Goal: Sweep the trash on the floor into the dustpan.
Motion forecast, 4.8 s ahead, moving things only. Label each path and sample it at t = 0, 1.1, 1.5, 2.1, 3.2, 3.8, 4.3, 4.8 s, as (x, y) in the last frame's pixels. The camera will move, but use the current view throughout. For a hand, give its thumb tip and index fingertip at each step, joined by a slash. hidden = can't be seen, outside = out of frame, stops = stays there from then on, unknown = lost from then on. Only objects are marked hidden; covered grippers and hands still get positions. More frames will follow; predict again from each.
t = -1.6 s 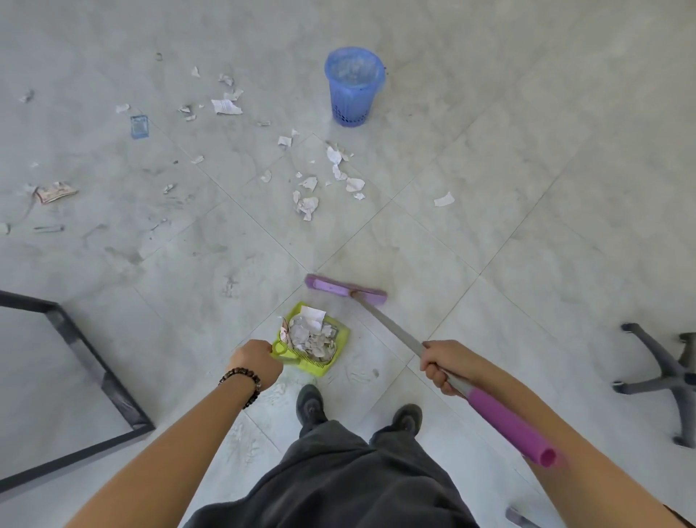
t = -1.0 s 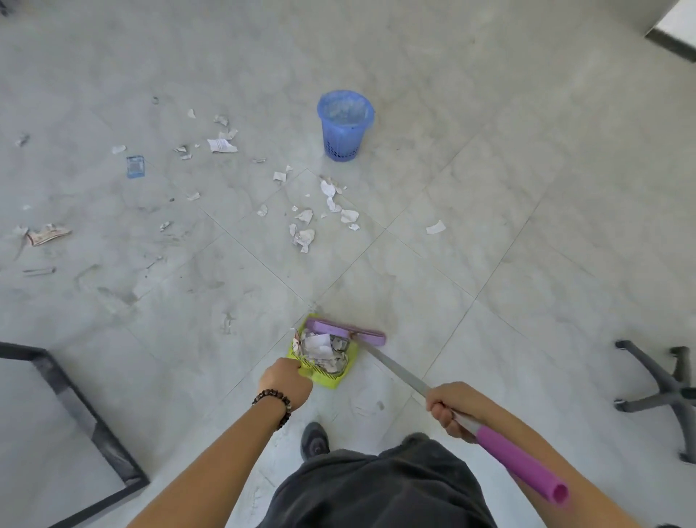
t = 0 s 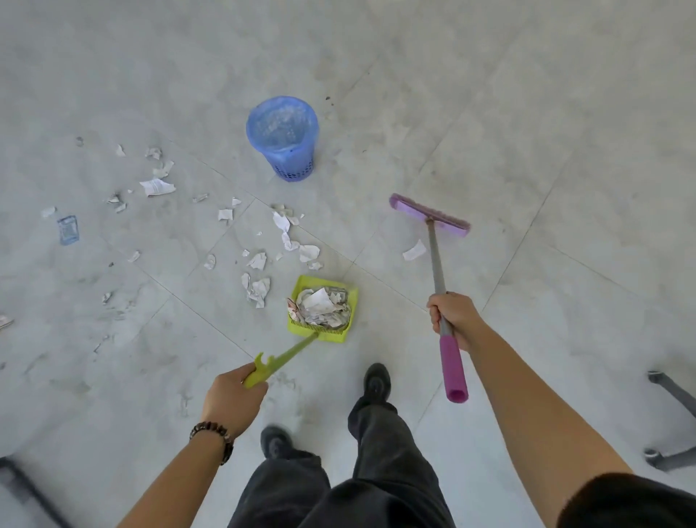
purple broom with metal pole: (437, 267) (259, 209) (310, 277) (320, 267) (313, 327) (331, 337) (283, 392) (247, 387)
lime green long-handled dustpan: (322, 310) (230, 284) (239, 290) (268, 301) (240, 343) (246, 361) (234, 388) (202, 396)
pile of crumpled paper scraps: (323, 307) (231, 281) (240, 286) (269, 297) (242, 338) (249, 354) (240, 380) (204, 384)
small white paper scrap: (414, 251) (414, 251) (272, 264) (294, 274) (270, 311) (278, 341) (269, 370) hidden
left hand: (258, 382)/(267, 364) (205, 340)/(214, 341) (205, 329)/(213, 331) (207, 340)/(217, 334) (190, 374)/(205, 367) (180, 396)/(195, 392) (172, 420)/(186, 418) (140, 445)/(155, 444)
right hand: (431, 309)/(433, 306) (275, 240)/(275, 237) (338, 319)/(338, 329) (335, 308)/(336, 311) (338, 377)/(336, 389) (368, 373)/(367, 387) (298, 432)/(292, 442) (282, 394)/(281, 415)

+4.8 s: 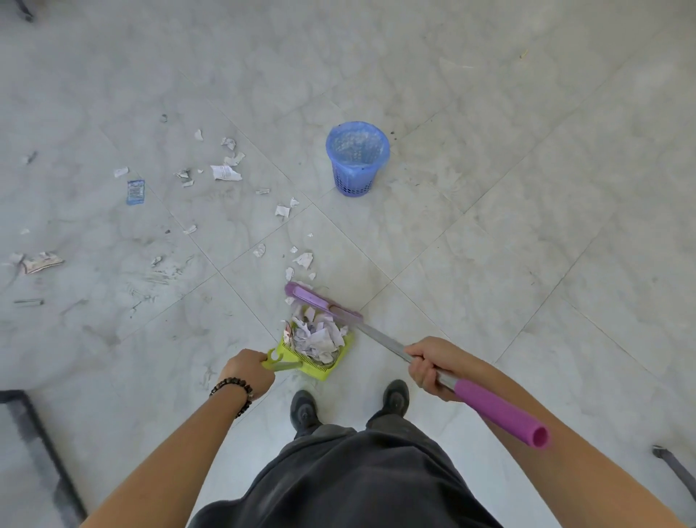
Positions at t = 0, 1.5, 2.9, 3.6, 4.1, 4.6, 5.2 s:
purple broom with metal pole: (381, 339) (298, 245) (269, 273) (272, 150) (252, 228) (245, 321) (239, 316)
lime green long-handled dustpan: (313, 346) (232, 323) (215, 308) (218, 222) (171, 264) (134, 319) (147, 337)
pile of crumpled paper scraps: (316, 336) (233, 313) (215, 303) (217, 219) (170, 259) (137, 313) (150, 332)
left hand: (258, 375)/(270, 377) (188, 345)/(196, 348) (168, 333)/(179, 333) (165, 271)/(170, 265) (109, 304)/(123, 294) (55, 356)/(70, 352) (66, 354)/(78, 357)
right hand: (404, 352)/(419, 362) (317, 269)/(310, 276) (295, 279)/(296, 280) (287, 169)/(279, 167) (276, 256)/(269, 265) (265, 354)/(269, 356) (243, 362)/(227, 361)

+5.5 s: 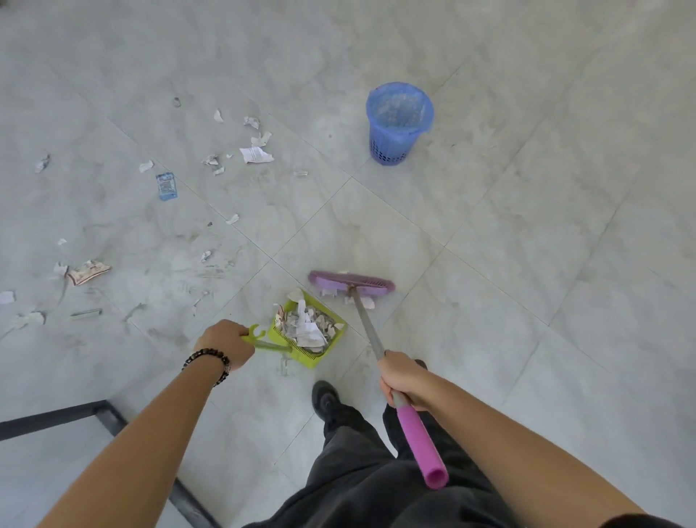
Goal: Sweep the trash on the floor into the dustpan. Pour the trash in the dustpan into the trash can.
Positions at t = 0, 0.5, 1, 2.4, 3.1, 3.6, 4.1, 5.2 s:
purple broom with metal pole: (369, 327) (364, 366) (380, 312) (378, 317) (376, 316) (466, 173) (574, 20) (495, 55)
lime green long-handled dustpan: (307, 332) (299, 348) (306, 351) (305, 351) (301, 318) (369, 155) (458, 1) outside
pile of crumpled paper scraps: (308, 327) (301, 347) (307, 348) (305, 350) (302, 316) (374, 146) outside outside
left hand: (241, 348)/(254, 348) (240, 358)/(250, 358) (243, 377)/(255, 363) (273, 388)/(270, 383) (265, 349)/(274, 340) (319, 213)/(333, 206) (409, 53)/(418, 44) (419, 36)/(409, 27)
right hand: (389, 372)/(383, 380) (384, 388)/(394, 395) (404, 323)/(413, 329) (397, 333)/(401, 333) (398, 323)/(408, 328) (485, 206)/(510, 200) (585, 59)/(605, 46) (501, 71)/(514, 67)

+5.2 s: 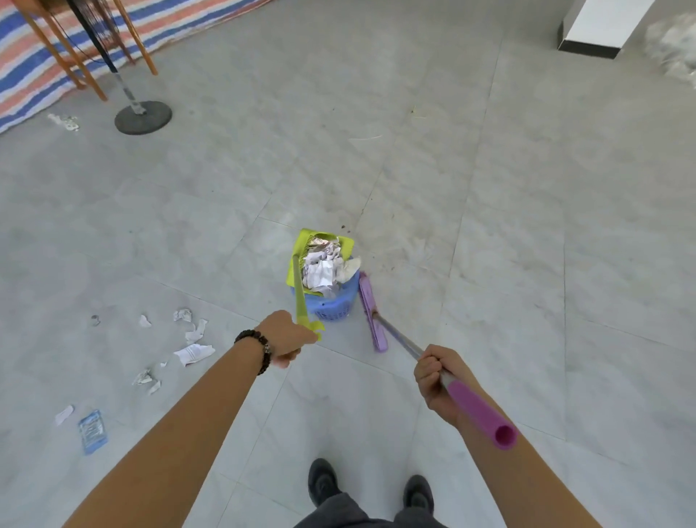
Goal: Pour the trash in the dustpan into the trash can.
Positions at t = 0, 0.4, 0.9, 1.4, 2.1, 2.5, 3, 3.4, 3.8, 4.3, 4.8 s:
purple broom with metal pole: (405, 342) (406, 369) (414, 375) (410, 374) (419, 380) (423, 385) (415, 383) (411, 384) (414, 385) (417, 400) (403, 436)
lime green long-handled dustpan: (319, 263) (332, 267) (324, 261) (340, 252) (346, 261) (355, 261) (338, 263) (340, 262) (349, 278) (345, 285) (310, 312)
pile of crumpled paper scraps: (326, 266) (341, 269) (340, 277) (348, 278) (329, 291) stops
left hand: (316, 337)/(300, 338) (334, 374)/(341, 365) (334, 389)/(337, 384) (316, 411)/(319, 401) (331, 438)/(336, 424) (337, 463)/(341, 437) (343, 464)/(340, 439) (344, 459)/(335, 430) (350, 463)/(344, 447) (366, 470)/(358, 455) (371, 495)/(366, 486)
right hand: (418, 359)/(431, 359) (417, 379)/(427, 380) (424, 392)/(432, 390) (419, 400)/(432, 398) (424, 414)/(437, 412) (428, 416)/(441, 411) (423, 417)/(436, 413) (416, 421)/(433, 416) (417, 419)/(434, 414) (422, 434)/(428, 432) (411, 470)/(414, 465)

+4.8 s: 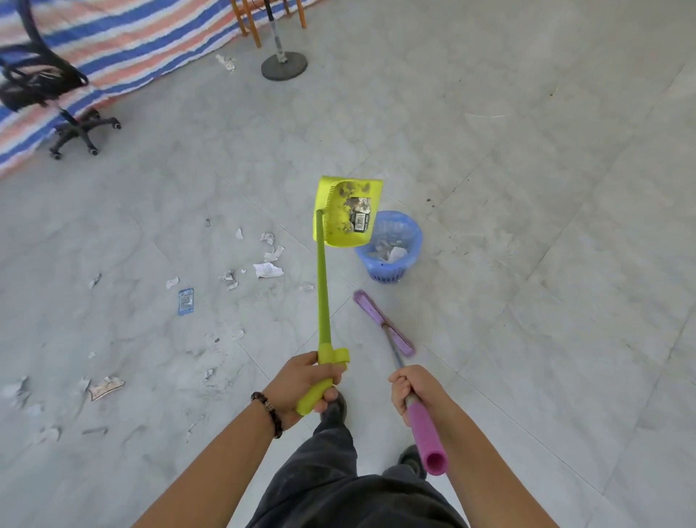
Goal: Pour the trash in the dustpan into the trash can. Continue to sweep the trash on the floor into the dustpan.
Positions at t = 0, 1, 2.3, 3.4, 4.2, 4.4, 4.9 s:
purple broom with metal pole: (395, 353) (242, 291) (229, 188) (241, 195) (224, 191) (251, 198) (246, 192)
lime green long-handled dustpan: (346, 213) (149, 299) (183, 212) (180, 218) (194, 227) (191, 226) (197, 227)
small blue wrapper: (186, 302) (186, 302) (186, 302) (186, 302) (186, 302) (182, 205) (190, 204)
large white paper scrap: (268, 270) (268, 270) (268, 270) (268, 270) (268, 270) (202, 200) (207, 198)
left hand: (346, 370)/(346, 368) (157, 325)/(147, 328) (161, 248)/(155, 252) (165, 243)/(165, 244) (179, 255)/(182, 260) (179, 253)/(180, 256) (180, 256)/(183, 263)
right hand: (392, 382)/(395, 377) (261, 323)/(255, 322) (258, 192)/(267, 197) (271, 180)/(281, 186) (258, 191)/(260, 197) (290, 197)/(296, 199) (278, 189)/(294, 199)

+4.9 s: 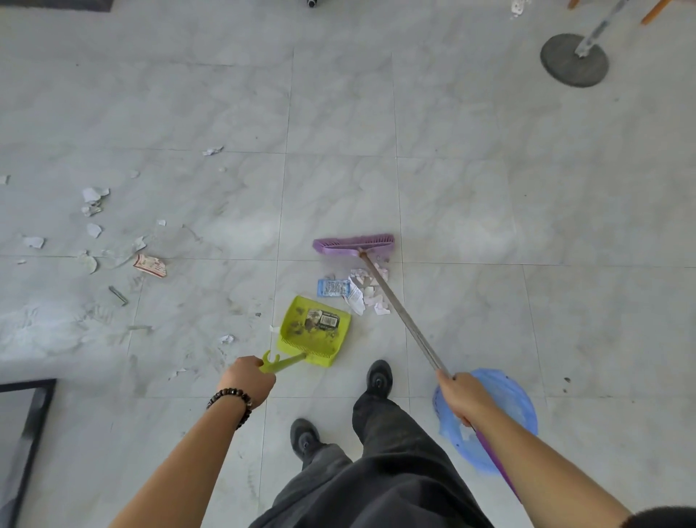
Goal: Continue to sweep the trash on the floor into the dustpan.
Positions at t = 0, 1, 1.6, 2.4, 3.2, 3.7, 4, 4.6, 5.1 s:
purple broom with metal pole: (405, 316) (381, 341) (400, 348) (378, 370) (343, 377) (258, 386) (248, 456) (171, 435) (156, 492)
lime green long-handled dustpan: (314, 331) (310, 348) (320, 365) (312, 387) (300, 401) (225, 467) (209, 480) (168, 510) outside
small blue wrapper: (333, 287) (317, 343) (326, 362) (315, 398) (305, 412) (231, 483) (215, 492) (171, 527) outside
large white paper scrap: (357, 298) (345, 330) (346, 337) (334, 391) (322, 396) (247, 458) (231, 470) (189, 496) (156, 512)
left hand: (265, 375)/(265, 371) (255, 382)/(259, 386) (267, 403)/(272, 400) (264, 413)/(269, 410) (248, 452)/(254, 453) outside outside outside outside
right hand: (443, 369)/(448, 394) (438, 393)/(438, 411) (416, 426)/(409, 415) (403, 406)/(412, 410) (377, 379)/(399, 376) (292, 415)/(288, 411) (285, 469)/(283, 469) (215, 450)/(207, 446) (207, 473)/(201, 459)

